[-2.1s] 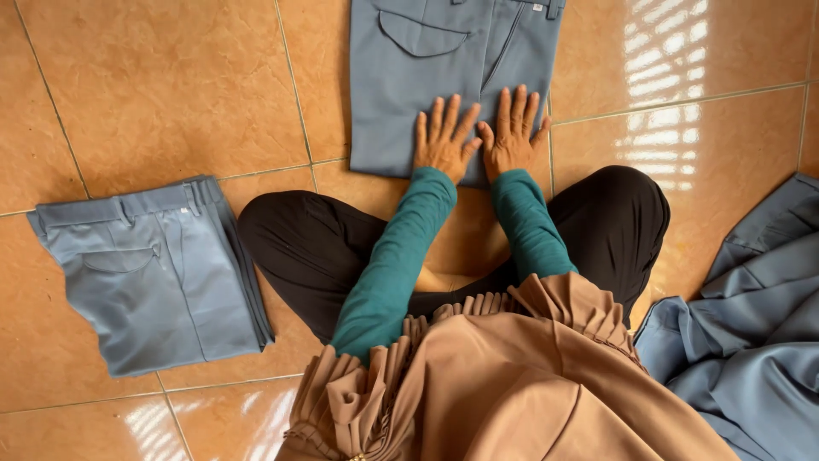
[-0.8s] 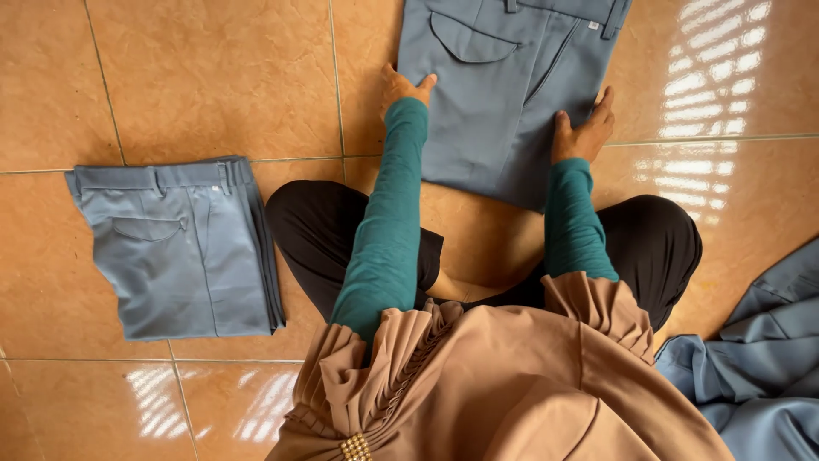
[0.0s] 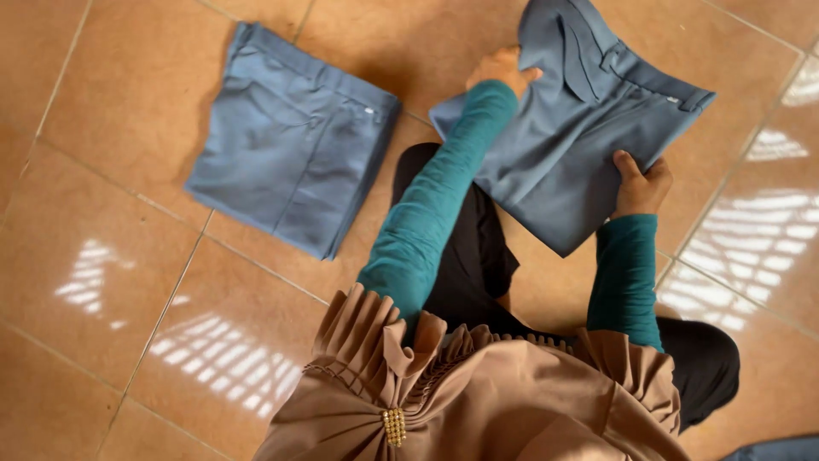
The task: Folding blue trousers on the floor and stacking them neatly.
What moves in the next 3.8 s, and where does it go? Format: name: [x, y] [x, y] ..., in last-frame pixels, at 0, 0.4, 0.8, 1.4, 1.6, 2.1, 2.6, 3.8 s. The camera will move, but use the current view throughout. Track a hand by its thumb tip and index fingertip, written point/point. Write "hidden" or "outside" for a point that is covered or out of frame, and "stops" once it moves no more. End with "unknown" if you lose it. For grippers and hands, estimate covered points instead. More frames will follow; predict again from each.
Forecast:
blue trousers: [576, 125] [349, 101] [305, 139] stops
left hand: [539, 71]/[523, 58] [287, 60]/[256, 59] [254, 128]/[232, 128] [269, 129]/[220, 102] [334, 136]/[306, 115] [359, 148]/[337, 126] [387, 122]/[367, 101] [690, 254]/[703, 226]
right hand: [619, 153]/[628, 150] [394, 118]/[406, 104] [350, 179]/[363, 174] [375, 157]/[394, 131] [372, 117]/[371, 83] [368, 140]/[361, 102] [410, 117]/[422, 84] [721, 280]/[754, 280]

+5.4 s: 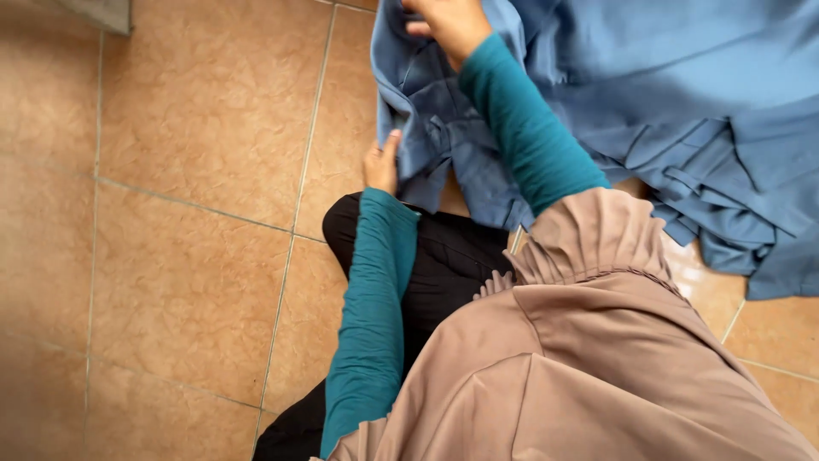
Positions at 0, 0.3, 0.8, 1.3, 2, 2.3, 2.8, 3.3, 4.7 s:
blue trousers: [601, 70] [553, 85] [501, 97] [430, 150] [415, 161] [406, 161] [411, 135] [264, 237] [214, 360]
left hand: [396, 131]/[400, 134] [329, 134]/[314, 119] [300, 145]/[298, 138] [268, 199]/[270, 190] [278, 184]/[270, 179] [223, 223]/[242, 208] [287, 210]/[292, 222] [244, 349]/[256, 359] [237, 408]/[275, 377]

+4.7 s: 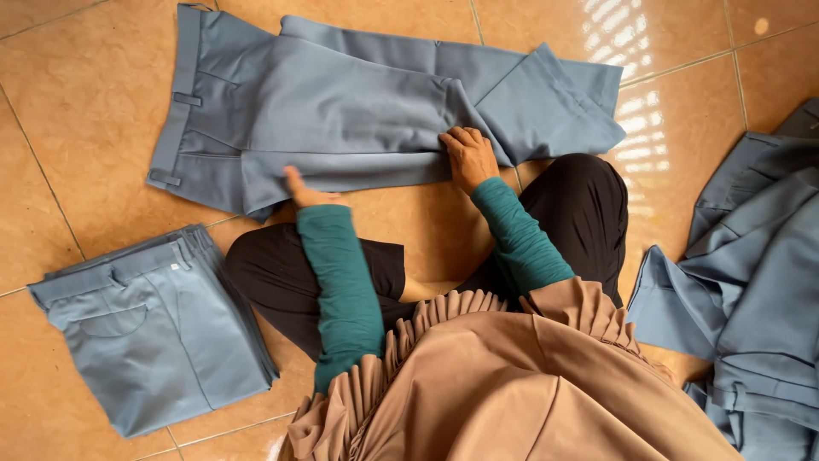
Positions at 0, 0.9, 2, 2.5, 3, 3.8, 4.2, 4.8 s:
blue trousers: [377, 118] [374, 119] [372, 106] [376, 93] [366, 79] [370, 90] [370, 92] [374, 103]
left hand: [277, 167]/[304, 182] [350, 115]/[347, 103] [320, 64]/[308, 61] [379, 78]/[381, 62] [372, 102]/[385, 75] [395, 108]/[405, 111] [394, 135]/[397, 142] [398, 156]/[398, 151]
right hand: [448, 148]/[442, 138] [531, 135]/[557, 106] [571, 81]/[570, 75] [561, 79]/[561, 67] outside [571, 65]/[573, 69] [572, 102]/[574, 103] [572, 103]/[575, 100]

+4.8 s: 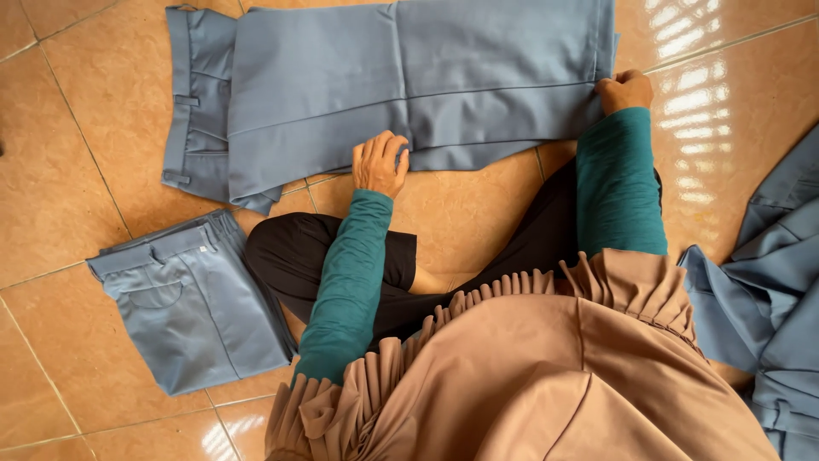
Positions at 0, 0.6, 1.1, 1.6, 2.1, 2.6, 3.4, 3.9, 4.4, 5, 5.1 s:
blue trousers: [384, 92] [392, 91] [387, 97] [386, 102] [393, 95] [410, 99] [350, 116] [339, 115] [400, 84] [417, 84] [417, 84]
left hand: [404, 150]/[404, 144] [410, 155]/[411, 129] [396, 150]/[396, 149] [404, 163]/[405, 162] [423, 170]/[415, 140] [462, 127]/[446, 101] [340, 118]/[373, 110] [359, 112]/[354, 103] [397, 108]/[377, 84] [425, 91]/[406, 58] [424, 89]/[408, 57]
right hand: [604, 87]/[609, 83] [607, 85]/[617, 93] [585, 107]/[599, 108] [577, 99]/[602, 95] [617, 57]/[626, 57] [658, 49]/[650, 35] [398, 147]/[396, 105] [513, 96]/[523, 85] [585, 54]/[601, 55] [599, 72]/[617, 60] [595, 75]/[607, 68]

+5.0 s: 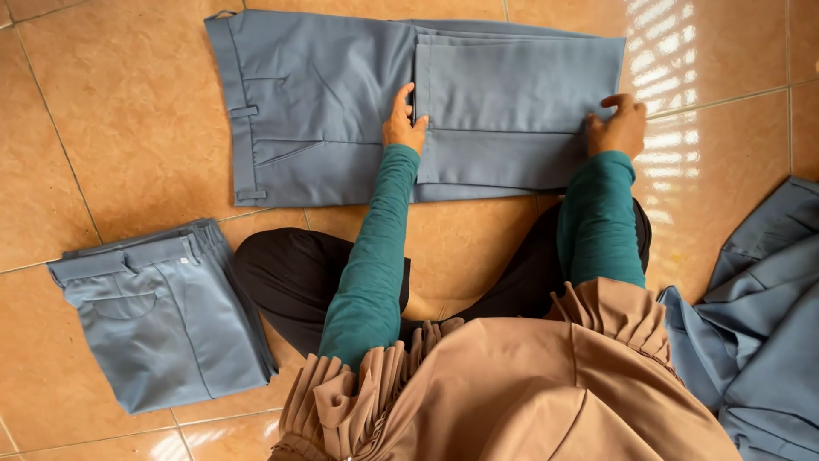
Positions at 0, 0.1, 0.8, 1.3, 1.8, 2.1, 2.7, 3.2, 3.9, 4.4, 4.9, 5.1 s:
blue trousers: [416, 113] [416, 112] [445, 112] [461, 135] [409, 133] [441, 121] [460, 114] [446, 119] [355, 176] [411, 114] [420, 107] [423, 112]
left hand: [423, 120]/[408, 87] [423, 118]/[410, 86] [452, 158]/[438, 129] [467, 242]/[463, 201] [481, 231]/[477, 239] [445, 213]/[454, 211] [384, 160]/[375, 150] [396, 177]/[366, 173] [342, 219]/[331, 207] [381, 110]/[371, 86] [334, 175]/[337, 165] [340, 163]/[336, 167]
right hand: [587, 120]/[604, 111] [583, 121]/[595, 116] [615, 142]/[619, 109] [516, 119]/[533, 85] [425, 191]/[425, 158] [469, 180]/[464, 145] [482, 183]/[491, 147] [469, 193]/[481, 151] [456, 235]/[440, 217] [477, 189]/[491, 159] [497, 177]/[503, 164] [501, 194]/[506, 188]

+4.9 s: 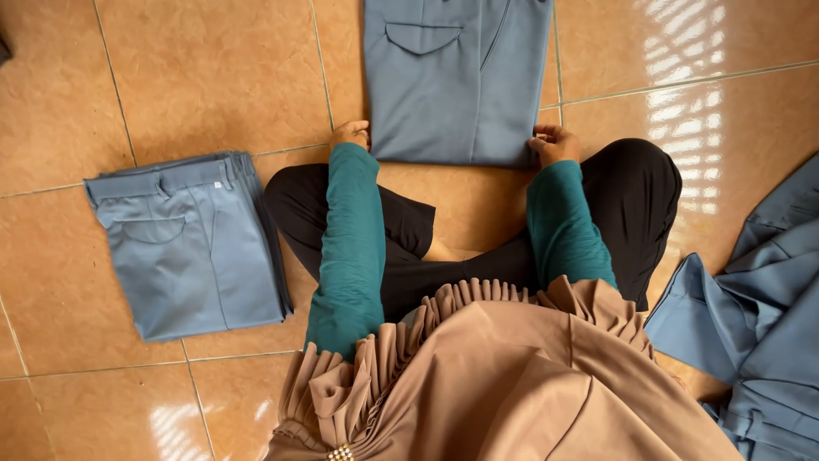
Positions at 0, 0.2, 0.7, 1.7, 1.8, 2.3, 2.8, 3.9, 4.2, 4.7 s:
left hand: [365, 131]/[369, 121] [374, 116]/[368, 123] [363, 133]/[363, 126] [374, 137]/[373, 132] [370, 137]/[371, 134] [373, 129]/[354, 132] [450, 122]/[441, 92] [459, 2]/outside [412, 7]/outside [400, 75]/[363, 74]
right hand: [527, 140]/[534, 128] [530, 156]/[535, 152] [528, 159]/[535, 158] [542, 163]/[541, 160] [544, 163]/[542, 161] [539, 142]/[545, 143] [490, 116]/[507, 88] outside outside [531, 55]/[566, 22]

